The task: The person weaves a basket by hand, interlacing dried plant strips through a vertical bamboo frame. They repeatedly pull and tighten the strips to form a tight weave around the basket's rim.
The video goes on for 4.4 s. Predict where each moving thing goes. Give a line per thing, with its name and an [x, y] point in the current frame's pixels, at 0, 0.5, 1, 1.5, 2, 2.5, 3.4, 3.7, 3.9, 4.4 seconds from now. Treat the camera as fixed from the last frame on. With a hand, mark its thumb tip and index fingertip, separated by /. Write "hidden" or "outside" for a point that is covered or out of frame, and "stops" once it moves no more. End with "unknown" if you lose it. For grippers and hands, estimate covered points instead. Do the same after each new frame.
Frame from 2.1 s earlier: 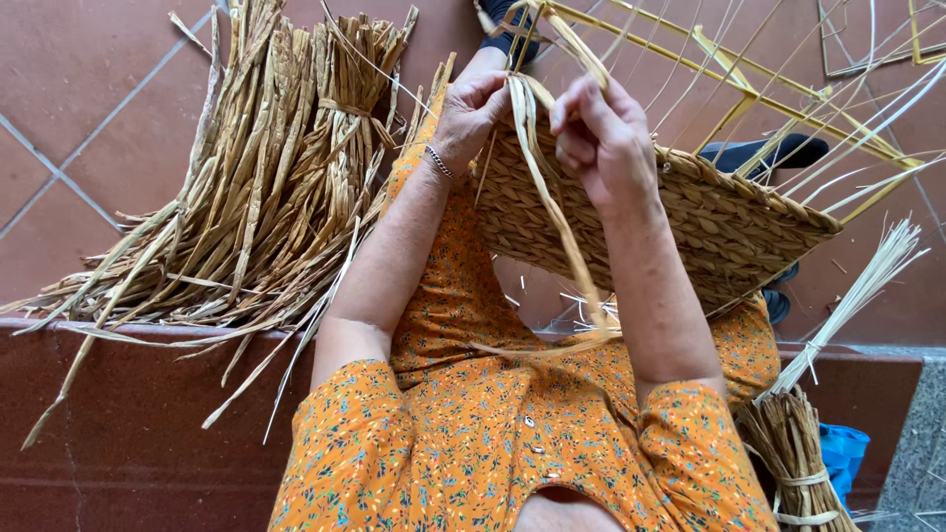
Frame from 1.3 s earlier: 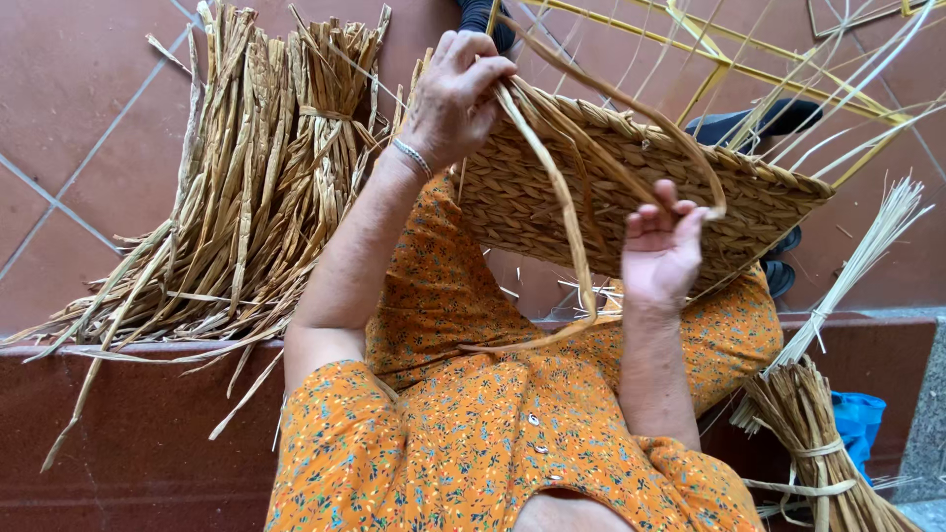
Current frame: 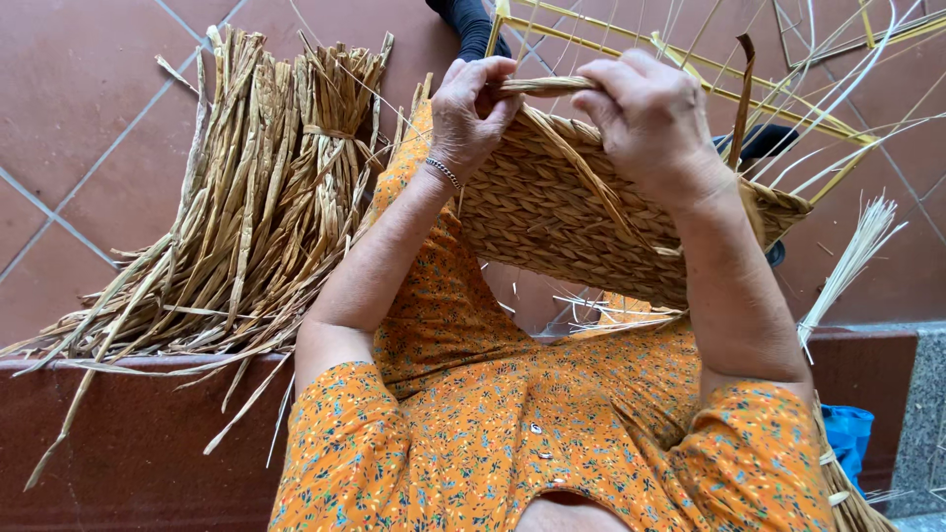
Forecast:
dried plant weaving strips: [547, 87] [567, 92] [523, 101] [540, 153] [543, 102] [570, 100] [620, 170] [639, 201] [587, 160] [545, 129]
left hand: [517, 90]/[510, 66] [509, 96]/[517, 69] [495, 100]/[491, 99] [514, 79]/[521, 68] [517, 125]/[525, 100] [514, 100]/[522, 92] [520, 79]/[526, 47] [529, 83]/[540, 76] [542, 88]/[542, 86] [522, 90]/[547, 84]
right hand: [572, 104]/[580, 84] [607, 96]/[618, 92] [539, 95]/[567, 96] [545, 184]/[565, 166] [597, 103]/[590, 87] [596, 110]/[606, 98] [681, 212]/[688, 208] [748, 261]/[792, 213] [610, 210]/[633, 183] [565, 154]/[568, 140]

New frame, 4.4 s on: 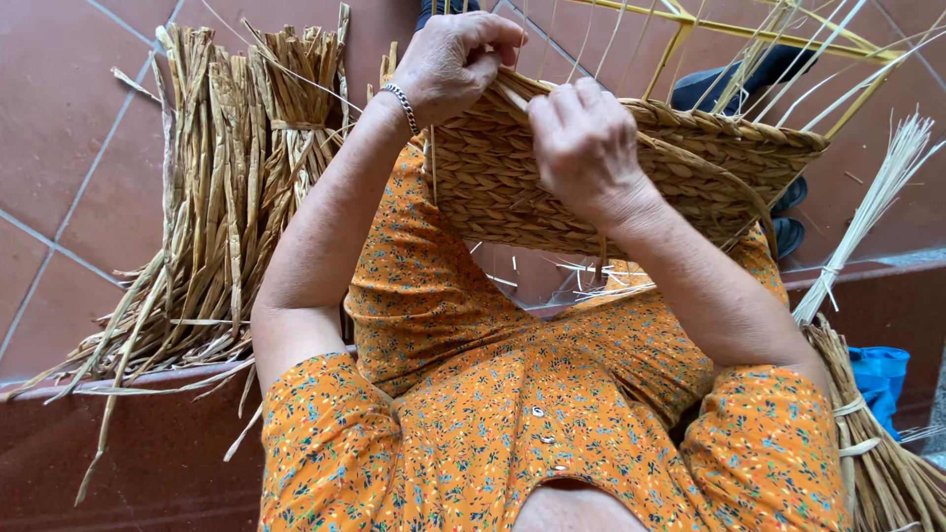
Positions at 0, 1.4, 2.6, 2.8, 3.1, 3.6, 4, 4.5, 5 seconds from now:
dried plant weaving strips: [520, 92] [545, 92] [574, 83] [548, 95] [551, 103] [565, 101] [557, 95] [565, 95] [554, 94]
left hand: [491, 51]/[517, 40] [517, 50]/outside [534, 63]/[538, 49] [519, 81]/[519, 77] [526, 58]/[519, 17] [548, 54]/[556, 45] [530, 64]/[564, 42] [523, 69]/[564, 38] [521, 68]/[564, 38]
right hand: [544, 118]/[545, 102] [544, 99]/[579, 81] [592, 81]/[596, 65] [559, 79]/[586, 71] [570, 89]/[588, 95] [592, 119]/[596, 113] [582, 111]/[583, 111] [596, 102]/[606, 100] [584, 108]/[583, 93]

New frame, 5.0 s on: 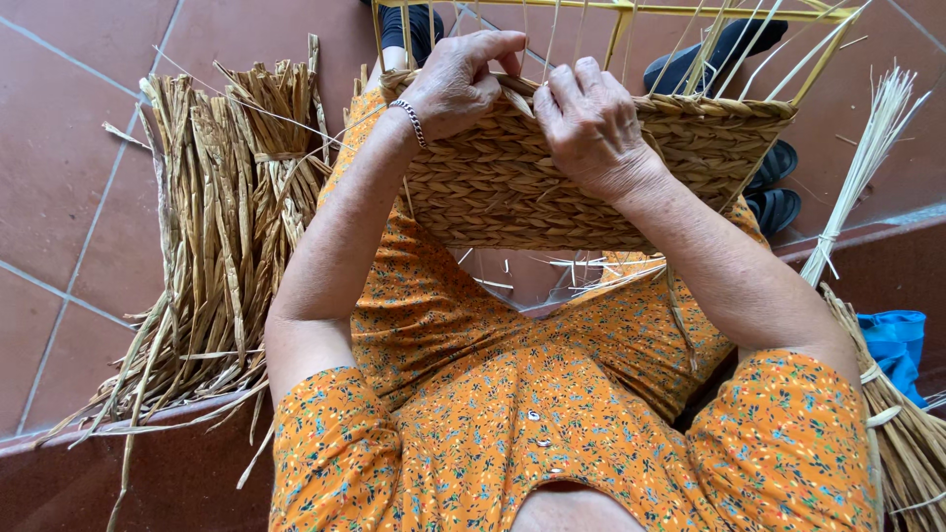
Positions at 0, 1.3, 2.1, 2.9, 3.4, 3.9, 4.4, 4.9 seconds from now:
woven basket with yellow frame: [588, 136] [588, 133] [580, 138] [579, 138] [573, 140] [516, 131] stops
dried plant weaving strips: [520, 95] [538, 91] [553, 107] [558, 91] [559, 107] [552, 120] [545, 116] [544, 116]
left hand: [487, 74]/[524, 40] [507, 92]/[504, 87] [527, 64]/[535, 55] [527, 80]/[528, 68] [528, 59]/[523, 46] [443, 37]/[447, 25] [431, 24]/[427, 17] [437, 32]/[432, 25]
right hand: [551, 105]/[547, 91] [550, 77]/[591, 63] [565, 129]/[568, 104] [567, 82]/[590, 65] [585, 94]/[616, 103] [824, 253]/[823, 249] [781, 296]/[777, 299] [770, 235]/[765, 238]

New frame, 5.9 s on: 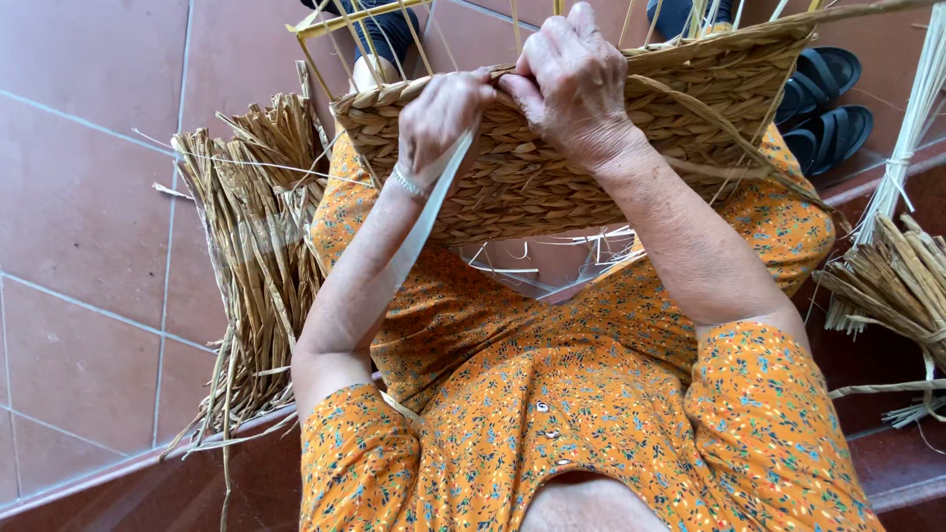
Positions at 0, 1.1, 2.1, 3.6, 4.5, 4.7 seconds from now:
dried plant weaving strips: [658, 96] [579, 90] [575, 83] [580, 72] [576, 74] [573, 72]
single dried plant strip: [739, 33] [785, 24] [783, 101] hidden hidden hidden
left hand: [485, 89]/[480, 89] [551, 83]/[532, 61] [527, 35]/outside [536, 30]/[537, 28] [477, 55]/[491, 34] [490, 69]/[499, 53]
right hand: [512, 80]/[536, 79] [586, 40]/[586, 33] [590, 118]/[611, 79] [572, 29]/[569, 21] outside outside

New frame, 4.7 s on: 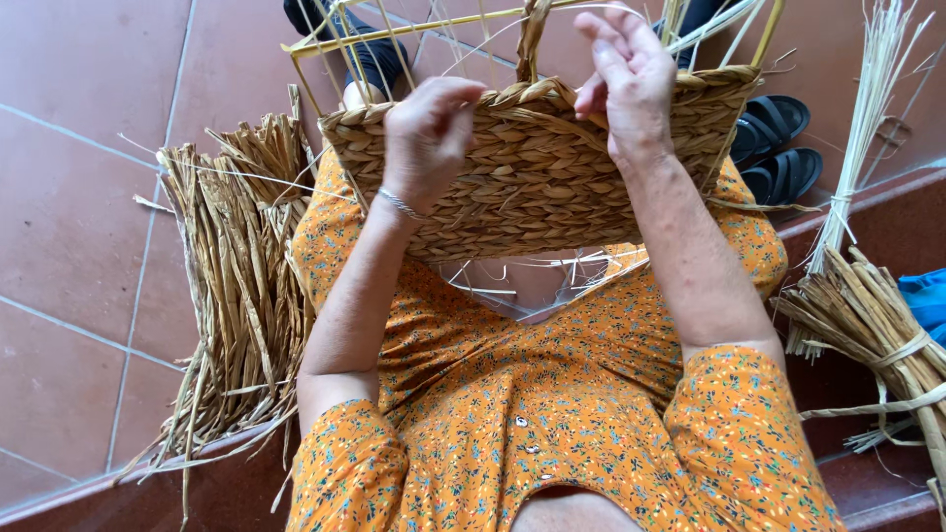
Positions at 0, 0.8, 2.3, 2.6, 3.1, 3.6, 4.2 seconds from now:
dried plant weaving strips: [550, 106] [560, 108] [581, 92] [540, 63] [555, 95] [555, 69] [558, 80]
left hand: [472, 99]/[481, 85] [516, 97]/[514, 79] [526, 64]/[517, 56] [514, 53]/[506, 49] [530, 93]/[527, 84] [500, 133]/[507, 106] [404, 140]/[409, 126]
right hand: [600, 37]/[604, 2] [588, 125]/[573, 99] outside [583, 46]/[571, 40] [548, 58]/[532, 53] [580, 38]/[565, 37] [609, 49]/[599, 62]

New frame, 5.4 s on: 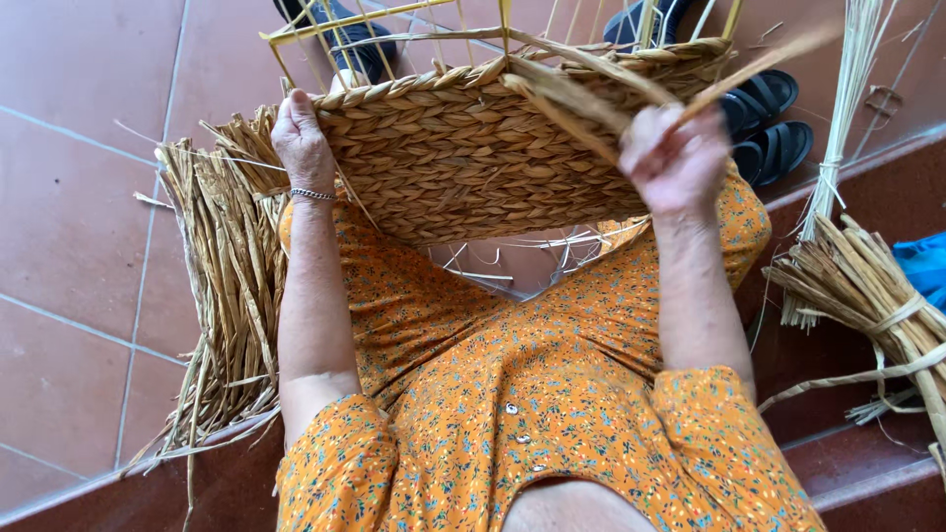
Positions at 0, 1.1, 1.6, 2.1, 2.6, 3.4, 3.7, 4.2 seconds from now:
dried plant weaving strips: [584, 89] [612, 93] [567, 81] [546, 77] [578, 77] [551, 86] [563, 92] [568, 87]
left hand: [297, 92]/[317, 107] [299, 84]/[309, 87] [493, 68]/[494, 52] [507, 61]/[513, 52] [524, 51]/[527, 58] [521, 50]/[520, 26] [528, 47]/[521, 64] [532, 55]/[499, 9]
right hand: [669, 98]/[644, 110] [857, 144]/[832, 130] [624, 84]/[625, 78] [582, 64]/[595, 75] [622, 73]/[631, 70] [583, 72]/[591, 75] [601, 77]/[612, 89] [600, 110]/[610, 96]

